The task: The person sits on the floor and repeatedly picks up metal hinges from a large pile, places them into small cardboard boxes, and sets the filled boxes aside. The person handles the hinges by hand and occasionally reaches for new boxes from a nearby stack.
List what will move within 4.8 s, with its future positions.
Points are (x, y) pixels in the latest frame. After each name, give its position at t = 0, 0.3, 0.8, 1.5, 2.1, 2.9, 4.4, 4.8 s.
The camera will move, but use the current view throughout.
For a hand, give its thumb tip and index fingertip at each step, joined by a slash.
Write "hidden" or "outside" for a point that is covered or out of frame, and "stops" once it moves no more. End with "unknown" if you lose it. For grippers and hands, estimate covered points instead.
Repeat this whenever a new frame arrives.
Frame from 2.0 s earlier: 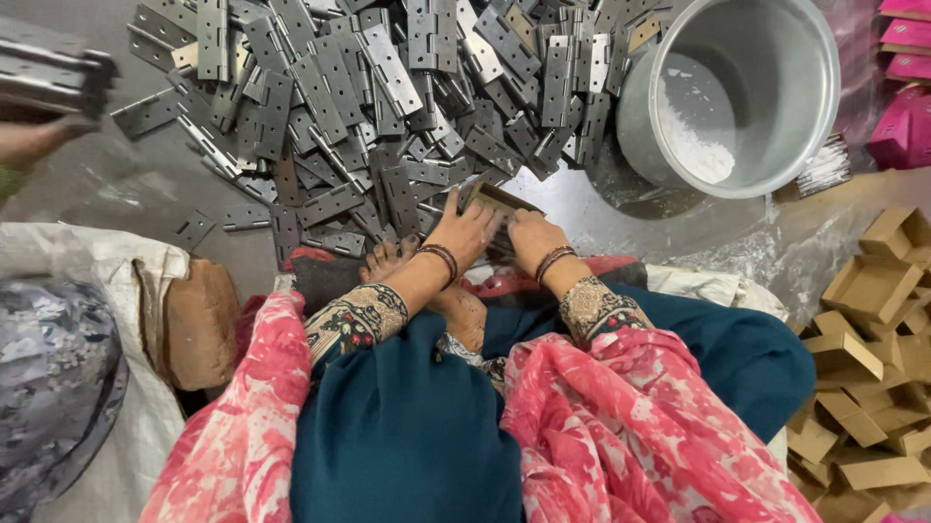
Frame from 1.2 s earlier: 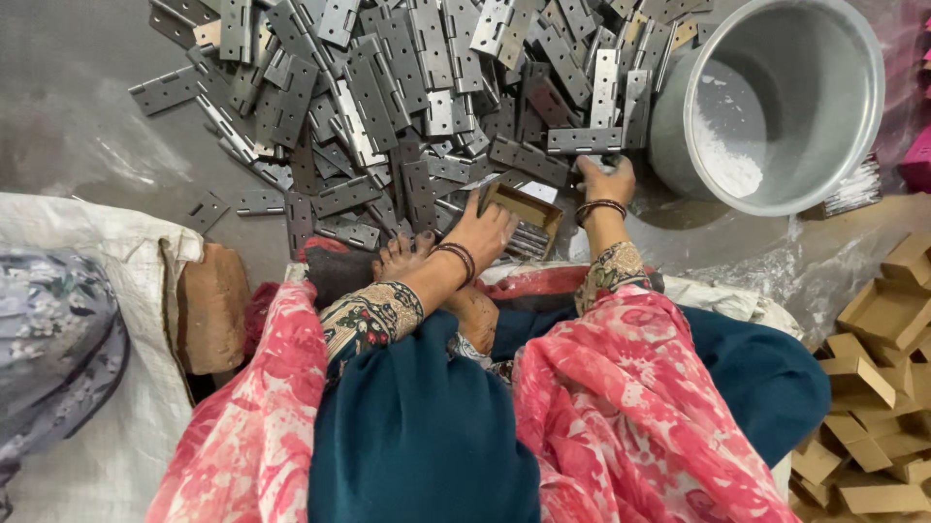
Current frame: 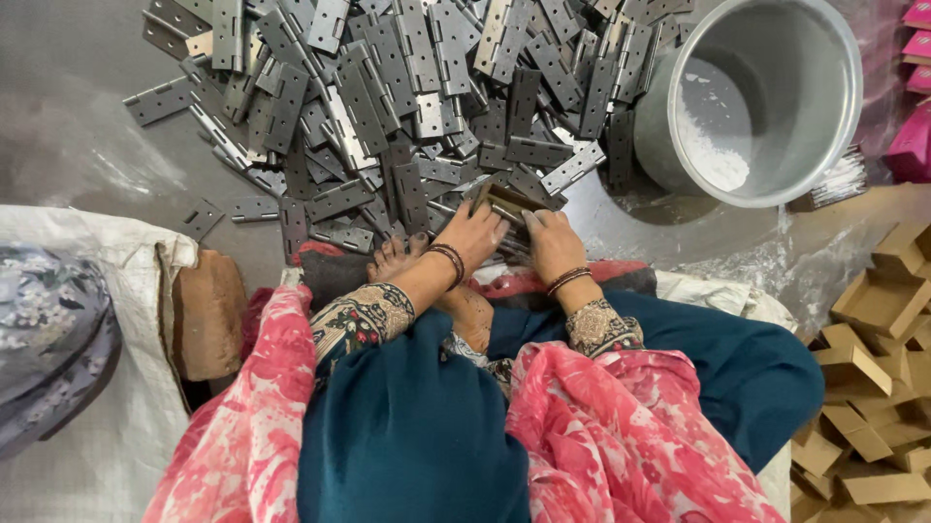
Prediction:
steel hinge: (573, 167) (573, 167) (556, 172) (519, 199) hidden hidden hidden hidden
steel hinge: hidden hidden hidden hidden (545, 185) (508, 207) hidden hidden
steel hinge: (538, 151) (538, 151) (538, 151) (538, 151) (538, 151) (538, 151) (589, 190) (504, 199)
left hand: (486, 240)/(500, 221) (486, 238)/(501, 214) (486, 232)/(502, 202) (486, 238)/(499, 207) (482, 237)/(499, 201) (489, 237)/(492, 222) (479, 242)/(500, 204) (482, 241)/(496, 209)
right hand: (534, 234)/(522, 210) (525, 231)/(514, 208) (574, 184)/(560, 156) (536, 213)/(540, 207) (542, 189)/(546, 177) (509, 238)/(517, 197) (586, 206)/(603, 200) (523, 211)/(525, 202)

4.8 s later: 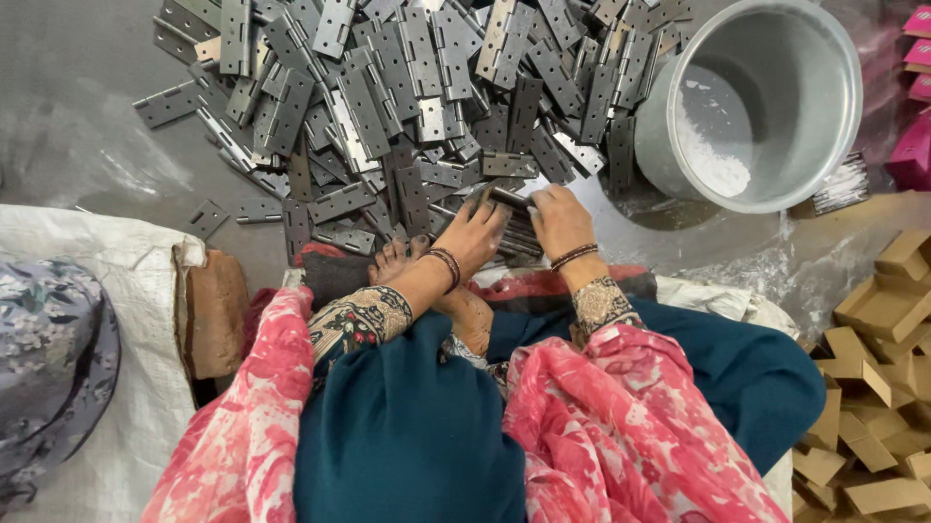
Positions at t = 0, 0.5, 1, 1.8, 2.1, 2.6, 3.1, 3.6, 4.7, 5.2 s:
steel hinge: (525, 109) (525, 109) (525, 109) (553, 150) (565, 224) (543, 235) (539, 233) hidden hidden hidden
right hand: (530, 212)/(533, 203) (528, 172)/(531, 153) (526, 186)/(515, 151) (565, 153)/(568, 146) (580, 218)/(568, 212) (552, 260)/(558, 219) (562, 254)/(560, 226) (572, 238)/(573, 220) (541, 215)/(552, 201) (699, 120)/(692, 109)

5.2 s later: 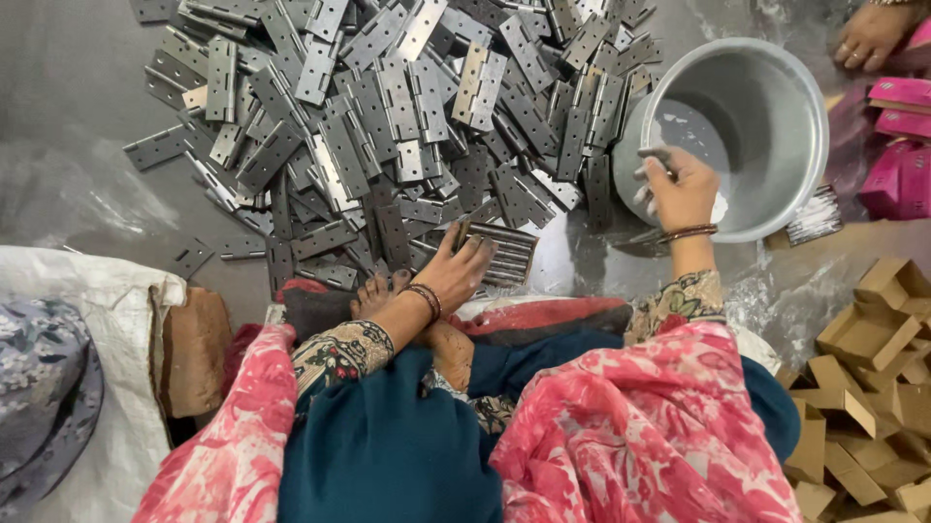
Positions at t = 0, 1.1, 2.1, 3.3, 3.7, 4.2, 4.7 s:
small cardboard box: (500, 254) (505, 256) (486, 250) (756, 241) stops
small cardboard box: hidden hidden hidden (855, 371) (858, 351) (534, 257) (495, 223)
left hand: (475, 276)/(491, 245) (467, 268)/(489, 225) (466, 254)/(473, 210) (453, 280)/(459, 221) (454, 277)/(471, 221) (484, 276)/(510, 236) (469, 264)/(484, 245)
right hand: (657, 161)/(650, 152) (687, 158)/(688, 154) (506, 286)/(477, 234) (807, 335)/(805, 324) (824, 334)/(824, 321) (516, 274)/(509, 266) (556, 238)/(553, 222)

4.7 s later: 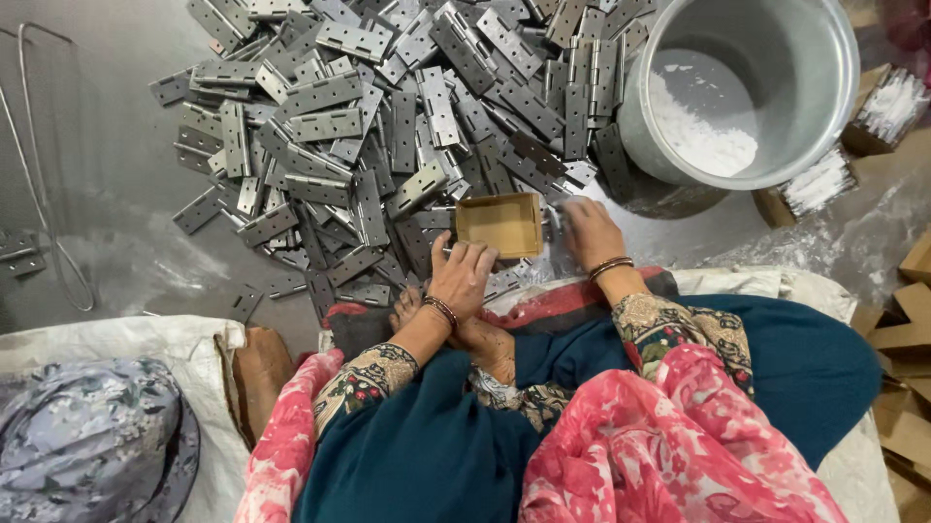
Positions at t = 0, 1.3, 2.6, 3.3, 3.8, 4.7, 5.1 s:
small cardboard box: (499, 227) (507, 247) stops
steel hinge: (535, 155) (535, 155) (518, 158) (601, 216) (594, 211) (503, 270) hidden
right hand: (567, 226)/(561, 211) (510, 272)/(510, 263) (527, 186)/(529, 146) (616, 213)/(623, 208) (602, 222)/(617, 208) (507, 276)/(504, 267) (526, 217)/(528, 183)

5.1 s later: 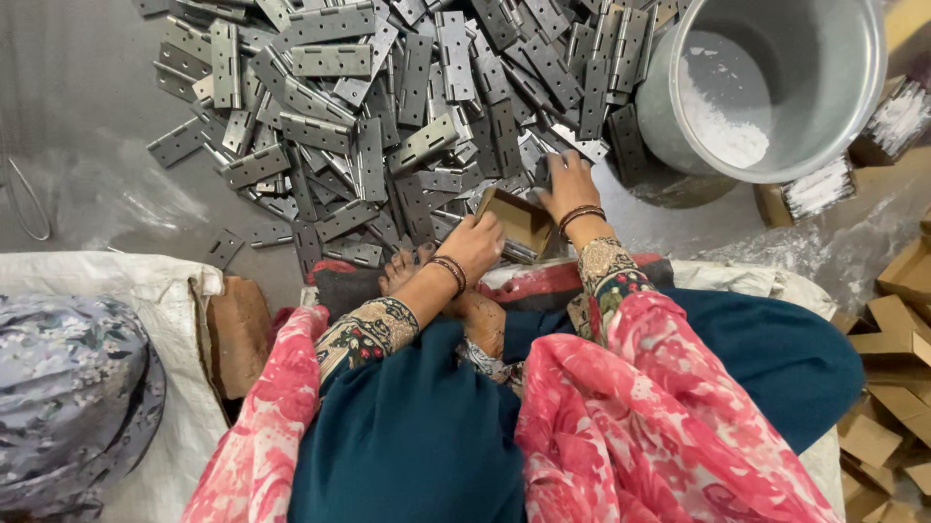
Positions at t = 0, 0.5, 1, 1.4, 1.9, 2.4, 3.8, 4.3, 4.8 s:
steel hinge: (543, 171) (570, 203) (518, 243) hidden hidden hidden hidden hidden hidden
steel hinge: hidden (564, 168) (564, 168) (556, 165) (610, 191) (525, 236) hidden hidden hidden
steel hinge: hidden hidden hidden hidden hidden hidden (568, 150) (517, 214) hidden
left hand: (489, 249)/(491, 238) (488, 250)/(492, 237) (494, 247)/(507, 227) (499, 247)/(528, 223) (491, 252)/(511, 226) (501, 244)/(511, 226) (489, 251)/(503, 224) (492, 249)/(500, 231) (501, 244)/(509, 227)
right hand: (541, 194)/(548, 159) (579, 207)/(589, 196) (527, 245)/(520, 240) (560, 186)/(569, 167) (598, 202)/(611, 196) (535, 248)/(532, 231) (570, 167)/(583, 163) (537, 228)/(537, 223) (538, 233)/(539, 234)

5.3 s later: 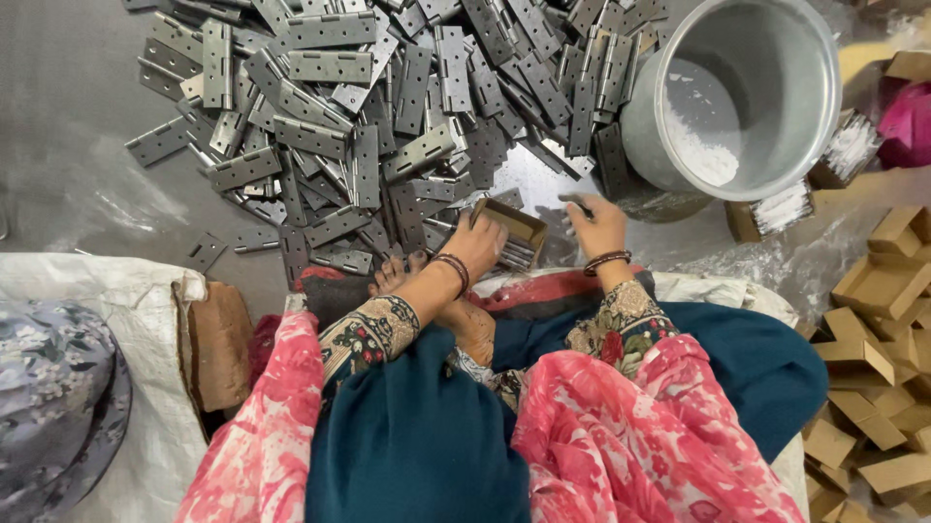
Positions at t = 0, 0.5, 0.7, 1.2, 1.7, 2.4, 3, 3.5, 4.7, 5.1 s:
small cardboard box: (509, 235) (497, 161) (501, 183) (516, 235) stops
steel hinge: hidden hidden hidden (577, 208) (588, 217) (521, 244) hidden hidden hidden hidden
steel hinge: hidden hidden hidden (550, 157) (550, 157) (550, 157) (564, 172) (518, 220) hidden hidden
steel hinge: hidden hidden hidden hidden hidden hidden hidden (583, 174) (558, 223) (566, 228)
left hand: (492, 248)/(501, 226) (496, 210)/(473, 166) (500, 229)/(480, 183) (495, 249)/(506, 223) (492, 252)/(504, 226) (485, 255)/(500, 225) (489, 253)/(503, 226) (485, 257)/(502, 229) (484, 265)/(513, 226) (490, 260)/(508, 227)
right hand: (569, 208)/(562, 200) (508, 237)/(500, 213) (519, 236)/(517, 219) (570, 228)/(594, 200) (590, 220)/(598, 213) (563, 200)/(556, 188) (581, 204)/(581, 199) (551, 237)/(548, 226) (566, 249)/(578, 216) (571, 234)/(583, 231)

